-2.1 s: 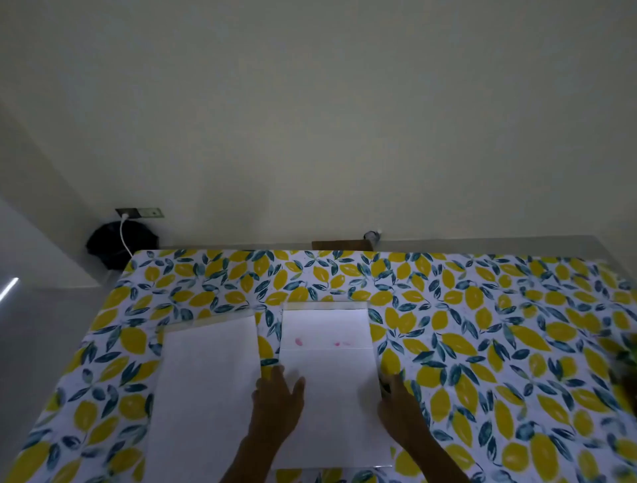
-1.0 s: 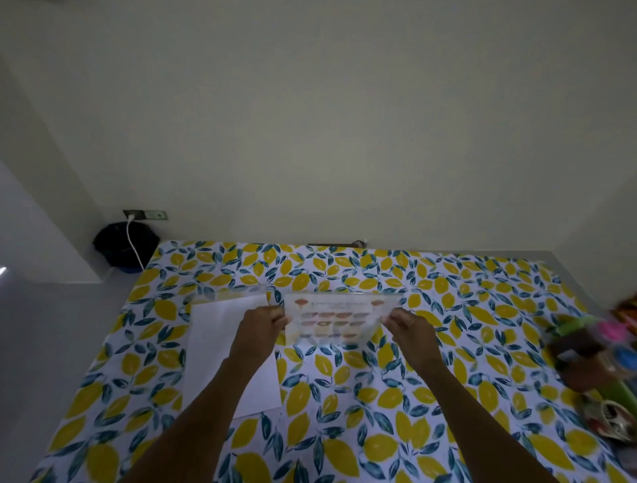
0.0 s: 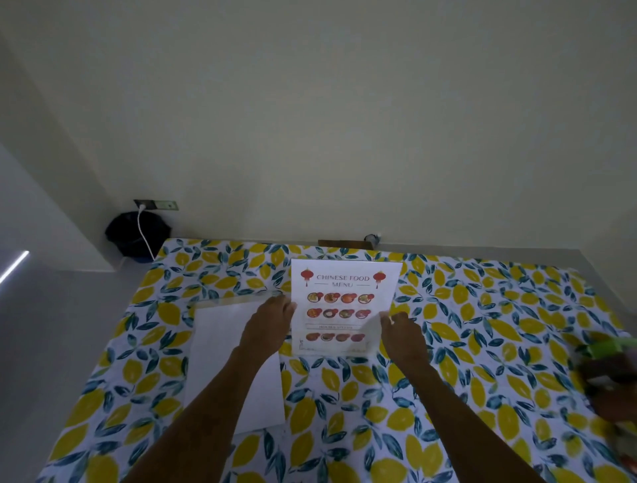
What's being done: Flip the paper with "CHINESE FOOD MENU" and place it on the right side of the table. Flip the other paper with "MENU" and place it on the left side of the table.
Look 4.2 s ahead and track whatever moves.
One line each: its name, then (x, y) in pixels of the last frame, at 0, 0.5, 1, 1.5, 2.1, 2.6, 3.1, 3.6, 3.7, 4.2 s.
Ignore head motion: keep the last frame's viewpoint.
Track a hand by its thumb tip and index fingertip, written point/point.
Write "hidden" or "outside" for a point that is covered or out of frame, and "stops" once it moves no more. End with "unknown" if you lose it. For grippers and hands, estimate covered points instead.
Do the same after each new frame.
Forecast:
Thai food menu with dish photos: (229, 359) (229, 359) (227, 365) (228, 383) (227, 318) (236, 311) (239, 304) stops
left hand: (291, 304)/(287, 311) (203, 365)/(186, 358) (169, 369)/(183, 356) (157, 400)/(168, 379) (166, 317)/(163, 324) (180, 303)/(174, 311) (182, 295)/(174, 303) (184, 293)/(171, 302) (183, 293)/(173, 303) (197, 319)/(178, 323)
right hand: (382, 316)/(390, 327) (262, 373)/(275, 382) (272, 386)/(271, 369) (283, 402)/(279, 383) (271, 319)/(273, 328) (277, 302)/(281, 313) (280, 291)/(282, 294) (281, 291)/(281, 303) (280, 296)/(282, 302) (309, 331)/(312, 331)

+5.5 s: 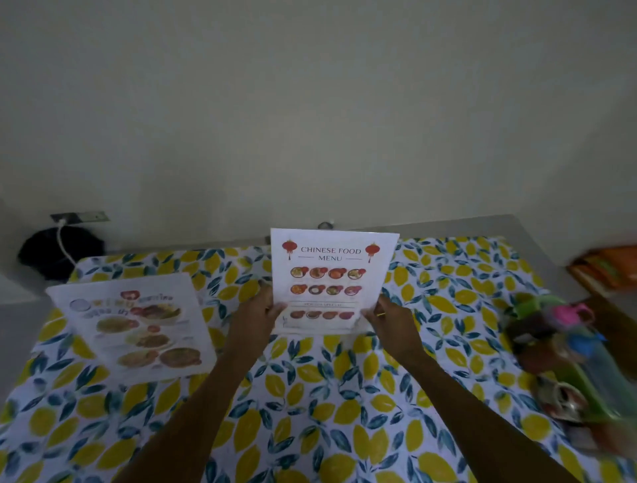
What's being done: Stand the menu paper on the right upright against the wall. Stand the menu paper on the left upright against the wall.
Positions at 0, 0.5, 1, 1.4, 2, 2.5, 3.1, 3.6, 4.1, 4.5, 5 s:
Chinese food menu with red lanterns: (327, 283) (470, 233) (510, 214) (502, 215) (497, 212) (504, 211) (499, 215) (499, 215) (499, 215) hidden hidden
left hand: (284, 302)/(280, 296) (432, 243)/(424, 239) (487, 229)/(478, 223) (480, 227)/(473, 225) (479, 225)/(469, 225) (488, 217)/(473, 220) (554, 208)/(520, 187) (438, 315)/(395, 275) (246, 396)/(192, 358) (149, 403)/(100, 380) (108, 353)/(76, 345)
right hand: (363, 310)/(370, 309) (504, 261)/(513, 262) (535, 231)/(544, 232) (521, 234)/(529, 236) (519, 231)/(524, 236) (536, 224)/(534, 225) (574, 213)/(578, 188) (472, 308)/(475, 257) (296, 376)/(300, 308) (210, 378)/(225, 322) (193, 329)/(203, 326)

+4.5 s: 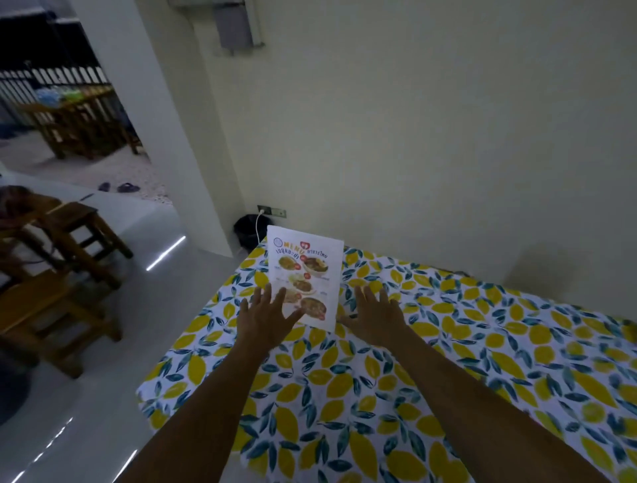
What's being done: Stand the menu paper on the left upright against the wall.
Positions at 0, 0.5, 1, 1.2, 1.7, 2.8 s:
Thai food menu with dish photos: (303, 279) (301, 273) (299, 220) (298, 199) (293, 209) (294, 207)
left hand: (301, 307)/(279, 284) (279, 280)/(265, 268) (279, 221)/(268, 216) (278, 202)/(267, 196) (273, 211)/(266, 205) (274, 209)/(271, 210)
right hand: (337, 315)/(358, 286) (331, 288)/(337, 291) (328, 233)/(335, 236) (325, 213)/(332, 216) (312, 221)/(318, 225) (311, 218)/(317, 227)

